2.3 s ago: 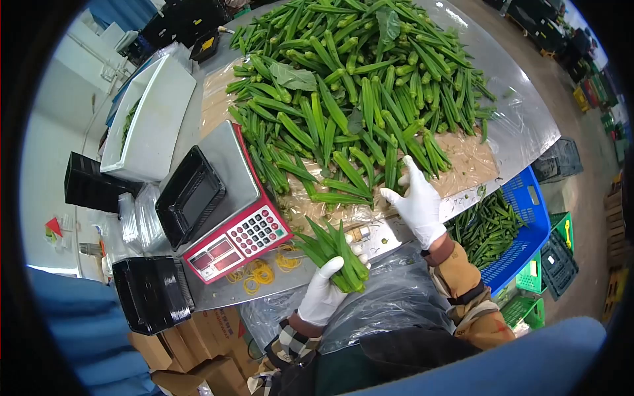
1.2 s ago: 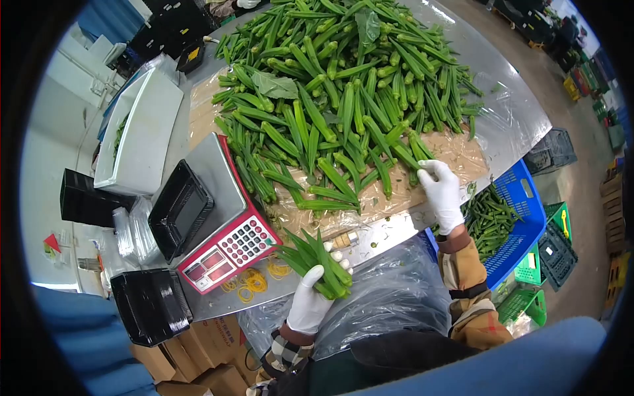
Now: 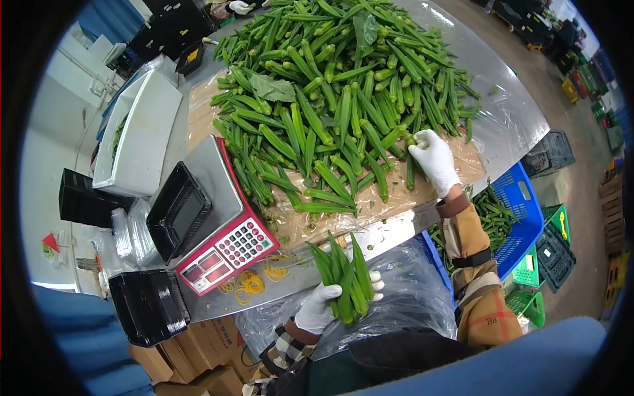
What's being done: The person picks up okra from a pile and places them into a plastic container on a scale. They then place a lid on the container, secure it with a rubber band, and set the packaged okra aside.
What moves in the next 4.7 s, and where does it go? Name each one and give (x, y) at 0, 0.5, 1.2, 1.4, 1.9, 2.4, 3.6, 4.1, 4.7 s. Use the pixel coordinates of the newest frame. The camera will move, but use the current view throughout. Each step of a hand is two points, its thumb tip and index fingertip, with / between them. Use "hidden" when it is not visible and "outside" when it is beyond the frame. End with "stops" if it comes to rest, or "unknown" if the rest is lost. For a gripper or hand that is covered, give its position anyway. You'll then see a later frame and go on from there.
bunch of okra: (344, 280) (333, 263) (333, 267) (334, 266) (334, 264) (364, 290) (327, 269) stops
okra pod: (410, 142) (380, 196) hidden hidden hidden hidden hidden hidden hidden
okra pod: hidden (415, 152) (415, 152) (418, 147) (396, 226) (363, 269) hidden hidden hidden
thin dark okra pod: (410, 171) (410, 171) (410, 171) (410, 171) (410, 171) (410, 171) (410, 171) (415, 163) (404, 202)
left hand: (337, 288)/(366, 265) (330, 267)/(349, 244) (327, 273)/(347, 244) unknown
right hand: (411, 147)/(418, 138) (398, 209)/(404, 191) (430, 160)/(430, 149) (430, 158)/(430, 149) (421, 222)/(412, 222) (365, 277)/(356, 270) (367, 276)/(366, 264) (422, 176)/(425, 166) (421, 215)/(420, 212)

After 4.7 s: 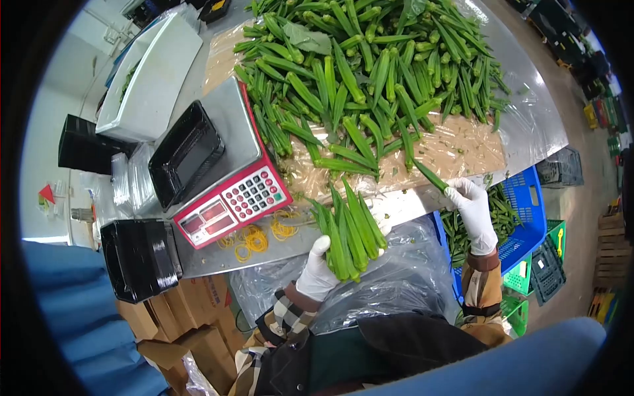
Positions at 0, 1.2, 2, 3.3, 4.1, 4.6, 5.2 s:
bunch of okra: (349, 234) (356, 246) (354, 245) (313, 226) (304, 226) stops
thin dark okra pod: (430, 175) (381, 242) hidden hidden hidden hidden hidden
okra pod: hidden (371, 236) (375, 234) (338, 199) (345, 203) (533, 196) hidden
left hand: (325, 235)/(366, 210) (327, 247)/(381, 228) (338, 248)/(382, 227) (288, 229)/(327, 204) (274, 232)/(321, 194) unknown
right hand: (446, 191)/(444, 189) (402, 193)/(391, 201) (433, 172)/(433, 168) (362, 227)/(361, 214) (366, 229)/(379, 216) (522, 210)/(492, 172) (370, 140)/(376, 119)

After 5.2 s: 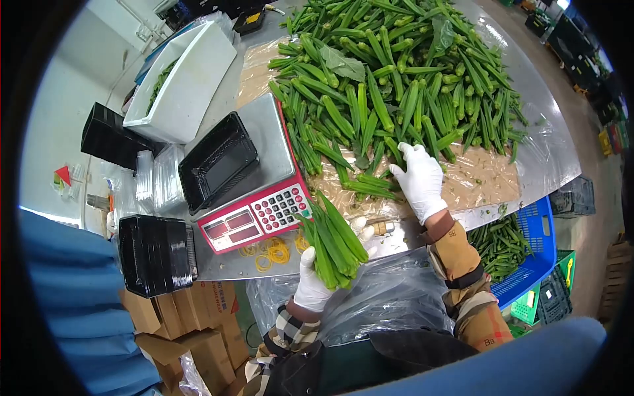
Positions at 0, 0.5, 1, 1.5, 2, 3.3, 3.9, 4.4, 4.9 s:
okra pod: hidden (403, 147) (406, 178) (460, 178) hidden hidden hidden hidden hidden
okra pod: hidden hidden (437, 156) (437, 156) (439, 157) (451, 167) (350, 213) (346, 236) hidden
okra pod: hidden hidden hidden hidden hidden hidden (435, 148) (435, 148) (439, 181)
right hand: (396, 167)/(403, 148) (416, 161)/(414, 154) (420, 196)/(404, 188) (471, 189)/(452, 180) (458, 170)/(459, 158) (457, 186)/(441, 184) (372, 248)/(371, 225) (375, 245)/(374, 228) (444, 198)/(439, 191)

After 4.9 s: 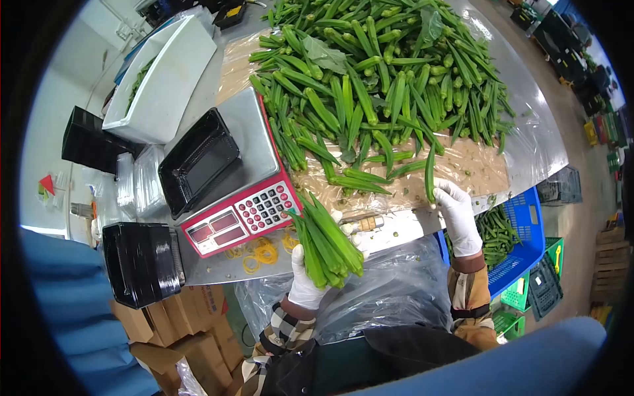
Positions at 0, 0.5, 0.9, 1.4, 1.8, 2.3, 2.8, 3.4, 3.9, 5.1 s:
bunch of okra: (326, 243) (337, 244) (285, 200) (203, 152) (205, 168) stops
okra pod: (430, 174) (359, 215) hidden hidden hidden hidden hidden hidden hidden hidden
left hand: (295, 247)/(336, 215) (312, 248)/(347, 219) (280, 211)/(277, 189) (149, 163)/(174, 141) (120, 255)/(127, 237) (143, 281)/(142, 264) (176, 206)/(161, 190) (172, 209)/(149, 183) (363, 322)/(388, 301) (349, 266)/(351, 252)
right hand: (435, 191)/(429, 183) (375, 231)/(367, 217) (296, 253)/(287, 170) (200, 161)/(185, 147) (219, 118)/(206, 112) (192, 139)/(189, 120) (183, 175)/(183, 152) (174, 144)/(165, 129) (295, 185)/(278, 145) (456, 151)/(456, 151)

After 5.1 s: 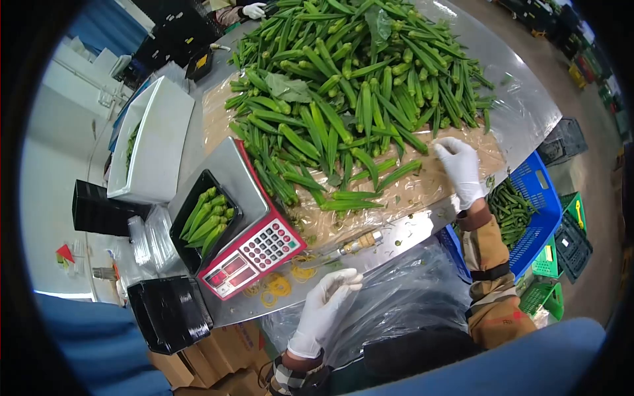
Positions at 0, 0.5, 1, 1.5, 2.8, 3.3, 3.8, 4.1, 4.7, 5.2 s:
okra pod: hidden (398, 134) (430, 135) hidden hidden hidden hidden hidden hidden hidden
okra pod: hidden hidden hidden hidden (429, 91) (388, 104) (207, 246) (209, 243) (209, 243) hidden
left hand: (350, 286)/(352, 272) (366, 286)/(367, 270) (369, 280)/(370, 266) (366, 282)/(368, 269) (381, 269)/(382, 259) (378, 278)/(383, 265) (363, 290)/(367, 278) (327, 302)/(331, 288) (148, 340)/(141, 332) (124, 285)/(121, 272)
right hand: (437, 145)/(438, 145) (402, 145)/(410, 147) (450, 159)/(444, 165) (404, 138)/(406, 136) (440, 95)/(436, 99) (419, 111)/(404, 117) (212, 238)/(196, 233) (225, 219)/(201, 210) (291, 209)/(280, 201) (299, 225)/(281, 218)

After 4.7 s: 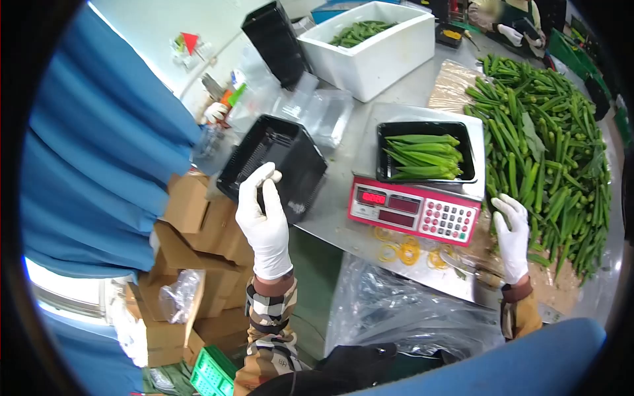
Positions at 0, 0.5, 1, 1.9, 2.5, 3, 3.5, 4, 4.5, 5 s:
clear plastic lid: hidden hidden hidden (332, 111) (338, 35) (552, 247) (519, 222) (429, 132) (423, 148) (425, 143)
left hand: (268, 181)/(268, 166) (308, 110)/(314, 98) (348, 108)/(343, 110) (333, 111)/(330, 118) (320, 36)/(326, 40) (524, 238)/(513, 228) (445, 234)/(436, 189) (379, 122)/(363, 88) (400, 149)/(384, 121) (418, 148)/(398, 114)
right hand: (499, 216)/(498, 204) (502, 232)/(502, 217) (521, 247)/(524, 234) (525, 247)/(526, 236) (530, 261)/(534, 250) (555, 273)/(582, 236) (538, 225)/(550, 194) (475, 105)/(483, 81) (461, 142)/(464, 115) (460, 131)/(459, 112)

